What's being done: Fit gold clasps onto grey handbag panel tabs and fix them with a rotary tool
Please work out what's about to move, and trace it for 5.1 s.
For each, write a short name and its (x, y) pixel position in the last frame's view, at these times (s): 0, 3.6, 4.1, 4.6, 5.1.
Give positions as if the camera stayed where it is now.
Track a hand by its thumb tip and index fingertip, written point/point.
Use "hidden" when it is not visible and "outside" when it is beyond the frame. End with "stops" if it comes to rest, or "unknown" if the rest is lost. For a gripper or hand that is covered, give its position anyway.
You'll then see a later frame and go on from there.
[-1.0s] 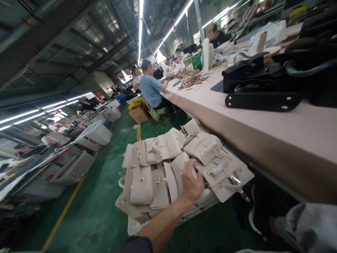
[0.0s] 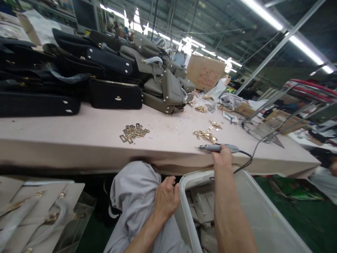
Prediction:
grey corded rotary tool: (220, 148) (212, 144) stops
grey handbag panel: hidden outside outside outside (219, 222)
left hand: (176, 184)/(177, 180) (194, 210)/(187, 199) (194, 209)/(187, 200) (196, 207)/(189, 201) (209, 218)/(200, 198)
right hand: (220, 144)/(225, 145) outside unknown

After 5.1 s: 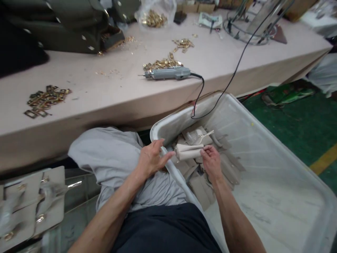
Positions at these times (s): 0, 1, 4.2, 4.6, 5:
grey handbag panel: (191, 150) (125, 190) (108, 182) (105, 216) (98, 230)
gold clasp: hidden hidden (137, 84) (82, 151) (91, 171)
left hand: (172, 154)/(164, 140) (72, 236)/(99, 200) (89, 174)/(97, 169) (89, 172)/(96, 168) (86, 177)/(96, 169)
right hand: (201, 151)/(204, 150) (150, 163)/(152, 150) (134, 87)/(143, 80) (85, 152)/(88, 140) (96, 172)/(100, 172)

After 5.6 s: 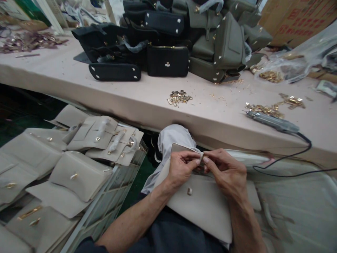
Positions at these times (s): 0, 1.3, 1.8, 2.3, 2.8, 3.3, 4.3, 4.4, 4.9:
grey handbag panel: (197, 200) hidden hidden (213, 195) (202, 197) (201, 198) (200, 195) (200, 194) (192, 185)
gold clasp: (202, 160) hidden hidden (215, 153) (211, 149) (210, 147) (208, 147) (209, 149) (205, 149)

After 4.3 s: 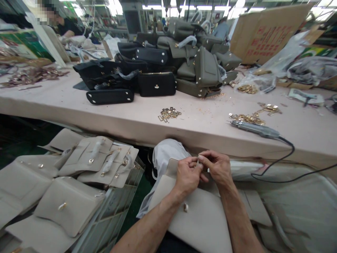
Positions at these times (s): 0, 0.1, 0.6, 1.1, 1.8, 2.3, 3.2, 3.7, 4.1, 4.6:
grey handbag panel: (195, 214) (195, 214) (187, 203) (195, 213) (188, 200) (184, 193) (192, 203) (194, 211) (196, 214) (195, 215)
gold clasp backing plate: hidden hidden hidden hidden hidden (178, 115) (193, 124) (198, 133) (199, 151) (196, 158)
left hand: (207, 165)/(204, 163) (206, 163)/(206, 165) (199, 163)/(198, 168) (198, 161)/(198, 164) (196, 161)/(197, 162) (193, 160)/(194, 161) (195, 161)/(196, 161) (196, 159)/(196, 161) (198, 161)/(199, 160) (196, 161)/(200, 159)
right hand: (200, 158)/(200, 158) (200, 158)/(201, 159) (196, 158)/(198, 162) (198, 152)/(198, 158) (189, 119)/(189, 118) (179, 115)/(176, 112) (196, 124)/(195, 124) (199, 136)/(197, 130) (199, 154)/(200, 147) (197, 154)/(198, 152)

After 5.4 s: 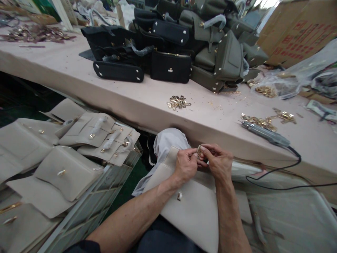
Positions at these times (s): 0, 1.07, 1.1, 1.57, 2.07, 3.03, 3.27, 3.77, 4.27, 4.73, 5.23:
grey corded rotary tool: (266, 134) (266, 134) (266, 134) (266, 134) (269, 133) (272, 131) (271, 124) (252, 118) (255, 117) stops
grey handbag panel: (190, 204) (190, 201) (190, 202) (189, 200) (190, 193) (186, 192) (186, 191) (189, 179) (190, 173) stops
left hand: (200, 154)/(205, 155) (201, 154)/(205, 153) (202, 154)/(205, 154) (204, 153)/(203, 158) (202, 152)/(202, 159) (198, 153)/(199, 160) (197, 152)/(198, 160) (199, 150)/(199, 157) stops

